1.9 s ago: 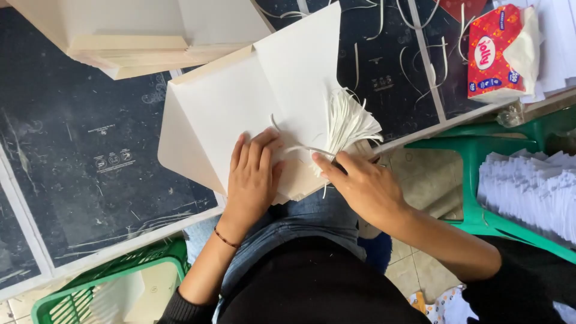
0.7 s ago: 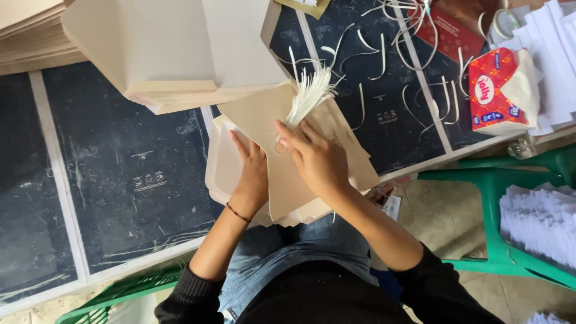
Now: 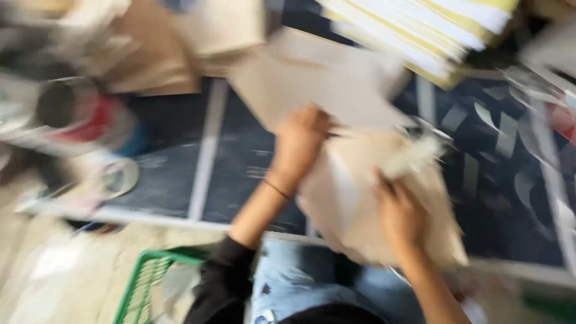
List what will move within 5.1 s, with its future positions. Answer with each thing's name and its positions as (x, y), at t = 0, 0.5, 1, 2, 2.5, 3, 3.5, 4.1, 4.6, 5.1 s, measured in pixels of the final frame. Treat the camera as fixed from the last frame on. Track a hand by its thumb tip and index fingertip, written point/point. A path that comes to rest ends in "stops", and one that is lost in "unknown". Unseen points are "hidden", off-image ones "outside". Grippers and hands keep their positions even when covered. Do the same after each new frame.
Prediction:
bundle of white paper strips: (412, 157) (419, 157) (425, 158) (440, 174) (449, 183) (456, 219) (453, 216) (474, 162) (424, 154) (424, 158)
small craft knife: hidden hidden hidden hidden hidden (434, 252) (427, 243) (486, 184) (434, 185) (394, 185)
cream envelope: (315, 86) (368, 181) (362, 174) (363, 163) (370, 178) (370, 179) (368, 179) (375, 173) (376, 195) (375, 195)
cream envelope: hidden (330, 86) (330, 86) (330, 86) (330, 86) (330, 86) (330, 86) (330, 86) (330, 86) (341, 79)
left hand: (329, 128)/(327, 121) (367, 228)/(360, 219) (378, 218)/(382, 202) (373, 220)/(382, 194) (375, 221)/(386, 200) (379, 224)/(393, 201) (375, 222)/(393, 202) (361, 232)/(372, 151) (363, 213)/(384, 178) (323, 116)/(319, 116)

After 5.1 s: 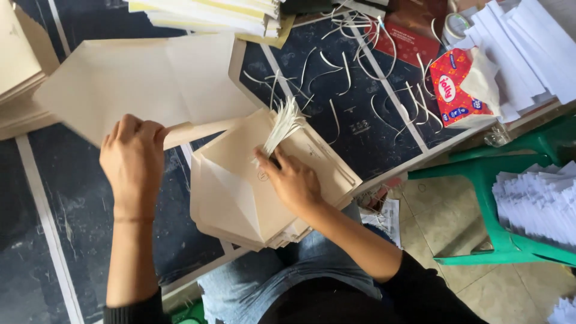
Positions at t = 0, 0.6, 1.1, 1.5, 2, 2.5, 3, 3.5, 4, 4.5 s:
bundle of white paper strips: (284, 124) (356, 72) (283, 88) (317, 149) (322, 159) (335, 137) (323, 114) (275, 116) (276, 130) (274, 132)
small craft knife: (274, 161) (291, 170) (308, 178) (322, 185) (321, 199) (328, 166) (337, 129) (301, 148) (270, 166) (266, 169)
cream envelope: (153, 86) (256, 155) (248, 172) (251, 164) (253, 159) (254, 156) (257, 160) (251, 177) (256, 181) (261, 185)
left hand: (164, 131)/(158, 133) (274, 214)/(270, 217) (281, 212)/(272, 189) (281, 209)/(271, 188) (281, 208)/(273, 185) (266, 219)/(274, 186) (275, 220)/(236, 149) (275, 214)/(261, 162) (215, 218)/(228, 180) (154, 156)/(114, 134)
right hand: (267, 167)/(255, 151) (335, 104)/(325, 79) (251, 118)/(253, 113) (310, 190)/(298, 182) (313, 204)/(301, 191) (328, 176)/(313, 164) (331, 115)/(318, 125) (269, 154)/(258, 137) (262, 174)/(249, 155) (265, 177)/(250, 156)

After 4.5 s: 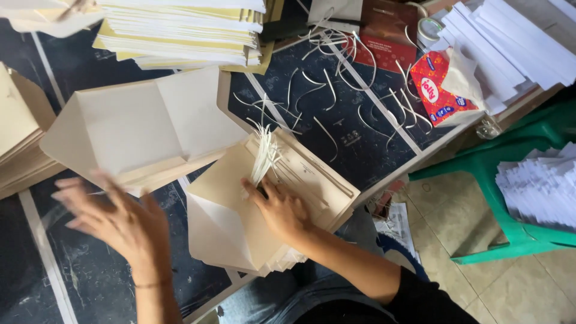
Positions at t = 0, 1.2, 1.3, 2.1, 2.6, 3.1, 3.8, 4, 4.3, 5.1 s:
bundle of white paper strips: (265, 153) (291, 83) (272, 109) (268, 110) (306, 174) (321, 169) (293, 141) (248, 141) (253, 144) (262, 111)
small craft knife: (261, 190) hidden hidden hidden (317, 211) hidden hidden hidden hidden hidden
cream envelope: (144, 126) (238, 186) (239, 186) (243, 196) (247, 188) (245, 186) (245, 196) (246, 205) (250, 199) hidden
cream envelope: hidden (129, 145) (129, 145) (129, 145) (129, 145) (129, 145) (129, 145) (129, 145) (129, 145) (223, 187)
left hand: (150, 193)/(109, 177) (270, 224)/(263, 205) (271, 223)/(263, 200) (276, 231)/(270, 204) (276, 228)/(270, 203) (270, 235)/(270, 203) (291, 238)/(244, 170) (287, 240)/(250, 175) (258, 221)/(249, 186) (256, 228)/(245, 231)
right hand: (262, 198)/(244, 180) (273, 128)/(278, 131) (260, 152)/(257, 143) (255, 144)/(244, 137) (313, 212)/(295, 203) (312, 209)/(307, 196) (302, 148)/(284, 140) (259, 168)/(248, 156) (247, 193)/(231, 178) (248, 179)/(249, 166)

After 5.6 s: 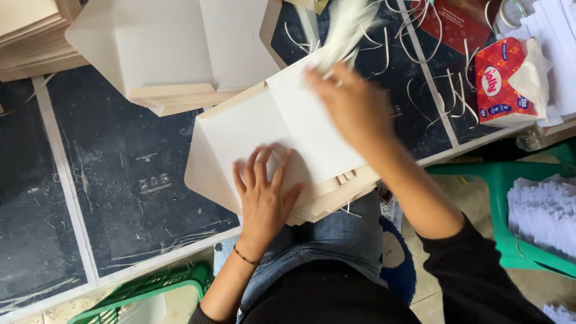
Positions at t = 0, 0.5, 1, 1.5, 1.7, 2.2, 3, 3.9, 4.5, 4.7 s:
bundle of white paper strips: (347, 27) (326, 50) (348, 146) (375, 73) (354, 84) (307, 90) hidden (450, 169) hidden hidden
small craft knife: hidden hidden (342, 190) hidden hidden hidden hidden hidden hidden (474, 128)
cream envelope: (275, 140) (270, 139) (276, 136) (280, 136) (284, 133) (290, 149) hidden hidden hidden hidden
cream envelope: (180, 43) (180, 43) (180, 43) (180, 43) (180, 43) (180, 43) (280, 131) (334, 116) (317, 117) (322, 118)
left hand: (300, 184)/(289, 152) (301, 184)/(288, 152) (301, 184)/(290, 152) (281, 197)/(257, 116) (289, 197)/(268, 111) (249, 156)/(252, 139) (287, 182)/(285, 181) (296, 182)/(295, 185) (302, 173)/(296, 144) (311, 175)/(303, 145)
right hand: (317, 82)/(306, 70) (322, 100)/(311, 82) (333, 193)/(321, 175) (381, 88)/(370, 76) (359, 95)/(347, 93) (280, 141)/(273, 122) (301, 136)/(299, 127) (445, 163)/(436, 171) (511, 174)/(525, 169) (469, 117)/(466, 116)

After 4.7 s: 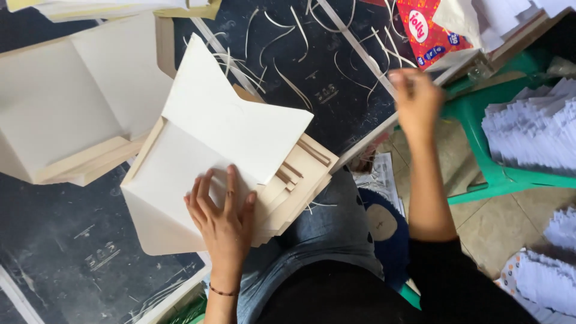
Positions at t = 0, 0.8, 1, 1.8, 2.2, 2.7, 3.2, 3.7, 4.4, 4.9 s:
small craft knife: (407, 86) (210, 124) (192, 118) (290, 197) (256, 179) (207, 153) (216, 161) (200, 141) (177, 112) (282, 194)
cream envelope: (212, 153) (171, 184) (170, 192) (175, 182) (183, 181) (197, 196) (185, 201) hidden hidden hidden
cream envelope: (76, 95) (76, 95) (76, 95) (76, 95) (76, 95) (76, 95) (85, 106) (215, 162) (217, 171) (218, 159)
left hand: (253, 194)/(230, 169) (251, 205)/(237, 180) (249, 204)/(236, 180) (249, 205)/(237, 180) (244, 220)/(208, 169) (254, 203)/(217, 149) (109, 160)/(89, 138) (233, 220)/(227, 221) (234, 211)/(225, 188) (239, 210)/(229, 191)
right hand: (397, 77)/(396, 76) (220, 132)/(199, 115) (202, 124)/(189, 111) (289, 199)/(269, 193) (325, 56)/(316, 28) (211, 165)/(192, 147) (213, 170)/(198, 153) (217, 153)/(199, 140) (184, 119)/(171, 108) (277, 201)/(264, 193)

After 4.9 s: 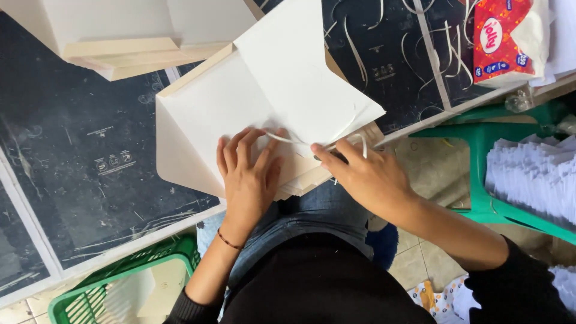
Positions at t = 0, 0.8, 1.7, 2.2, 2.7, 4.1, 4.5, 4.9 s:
small craft knife: (335, 155) (376, 66) (275, 109) hidden hidden hidden (335, 159) hidden
cream envelope: (256, 103) (276, 116) (273, 129) hidden hidden hidden hidden hidden
cream envelope: (131, 20) (131, 20) outside (279, 63) (270, 104) (267, 107) (264, 99) (270, 97)
left hand: (279, 159)/(278, 136) (272, 176)/(228, 82) (148, 63)/(145, 34) (254, 143)/(249, 141) (288, 160)/(277, 135) (290, 155)/(296, 129) (289, 154)/(297, 128) (263, 162)/(295, 128)
right hand: (327, 160)/(316, 148) (378, 37)/(359, 28) (266, 118)/(255, 96) (271, 115)/(264, 97) (373, 11)/outside (339, 130)/(319, 112) (329, 165)/(317, 148) (368, 106)/(372, 113)

